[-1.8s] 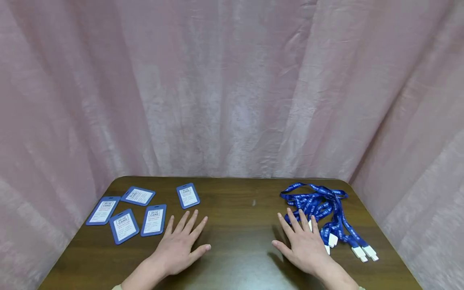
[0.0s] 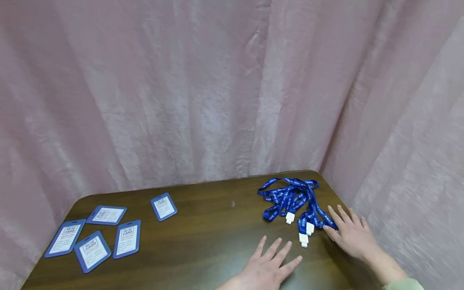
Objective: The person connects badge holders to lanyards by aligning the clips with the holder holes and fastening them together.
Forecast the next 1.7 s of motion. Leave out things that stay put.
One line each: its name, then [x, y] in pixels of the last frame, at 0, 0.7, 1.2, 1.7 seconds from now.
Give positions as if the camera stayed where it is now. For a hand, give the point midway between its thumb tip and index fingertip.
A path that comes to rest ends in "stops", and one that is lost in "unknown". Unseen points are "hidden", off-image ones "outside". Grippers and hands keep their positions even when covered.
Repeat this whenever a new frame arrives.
blue lanyard with white clip: [318, 209] [324, 215] [322, 193] [322, 169]
left hand: [297, 275] [319, 275] unknown
right hand: [323, 216] [339, 232] [345, 192] [355, 148]

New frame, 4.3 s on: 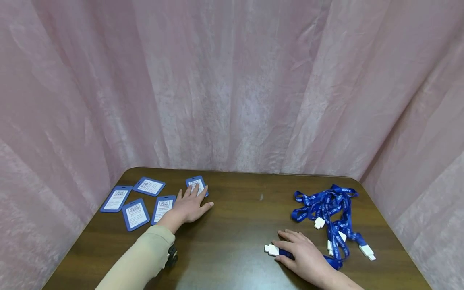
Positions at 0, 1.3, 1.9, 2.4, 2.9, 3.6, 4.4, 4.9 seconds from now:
blue lanyard with white clip: [331, 262] [329, 260] [329, 259] [328, 259] [324, 257] [319, 257] stops
blue badge holder: [196, 187] [213, 223] [223, 241] [226, 244] [232, 245] [234, 246] stops
left hand: [208, 194] [212, 223] [215, 239] [218, 242] [223, 244] unknown
right hand: [271, 249] [271, 247] [272, 246] [272, 247] [268, 246] [262, 245] stops

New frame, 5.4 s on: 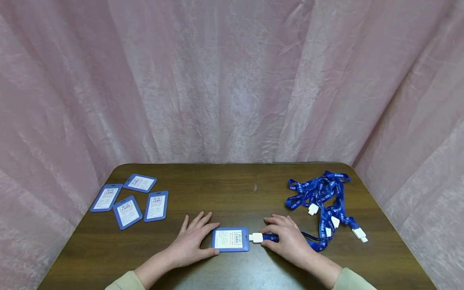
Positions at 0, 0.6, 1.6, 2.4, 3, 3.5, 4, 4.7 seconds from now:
blue lanyard with white clip: [313, 245] [313, 245] [309, 243] [309, 242] [270, 232] [265, 231] [264, 232] [275, 207]
blue badge holder: [231, 239] [231, 240] [231, 239] [231, 238] [202, 222] [205, 223] [216, 217] [250, 194]
left hand: [218, 236] [218, 237] [220, 238] [219, 238] [191, 230] [197, 234] [211, 241] [251, 214]
right hand: [259, 237] [257, 239] [257, 239] [257, 239] [269, 239] [276, 240] [279, 258] [273, 232]

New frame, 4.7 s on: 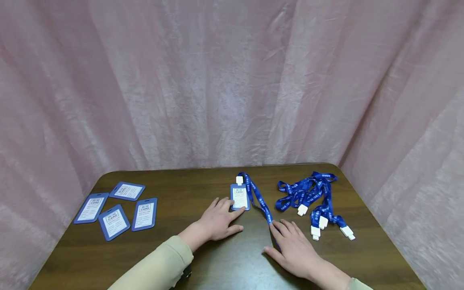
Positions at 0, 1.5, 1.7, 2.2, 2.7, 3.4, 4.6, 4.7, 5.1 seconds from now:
blue lanyard with white clip: [265, 209] [272, 200] [271, 201] [269, 204] stops
blue badge holder: [240, 197] [251, 187] stops
blue lanyard with white clip: [332, 217] [332, 217] [332, 217] [332, 217] [332, 217] [332, 217] [334, 214] [335, 205] [342, 186]
left hand: [242, 217] [249, 203] [248, 203] [249, 213] [261, 233] [298, 255] [315, 255] unknown
right hand: [264, 235] [257, 216] [257, 216] [270, 223] [312, 217] [343, 224] [352, 214] [355, 205] [388, 178]

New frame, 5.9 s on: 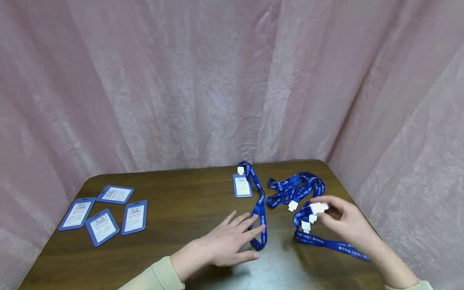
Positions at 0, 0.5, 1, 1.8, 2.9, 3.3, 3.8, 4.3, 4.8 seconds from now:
blue lanyard with white clip: [326, 243] [309, 269] [292, 262] [309, 261] [315, 259] [315, 258] [318, 260] stops
blue badge holder: [135, 217] [135, 217] [135, 217] [135, 217] [135, 217] [135, 217] [135, 217] [135, 215] [161, 221]
left hand: [261, 239] [236, 233] unknown
right hand: [310, 207] [261, 252] [254, 237] [250, 243] [255, 246] [254, 250] [255, 245] stops

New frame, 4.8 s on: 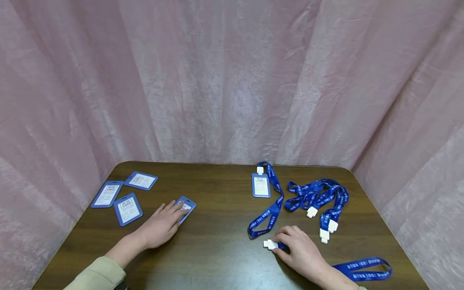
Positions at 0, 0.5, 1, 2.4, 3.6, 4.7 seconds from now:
blue lanyard with white clip: [339, 270] [339, 269] [339, 269] [329, 270] [326, 269] [324, 269]
blue badge holder: [181, 211] [183, 216] [198, 241] [221, 251] hidden hidden
left hand: [183, 215] [181, 216] [197, 236] [213, 248] unknown
right hand: [270, 246] [270, 244] [270, 244] [262, 249] [256, 253] [257, 252]

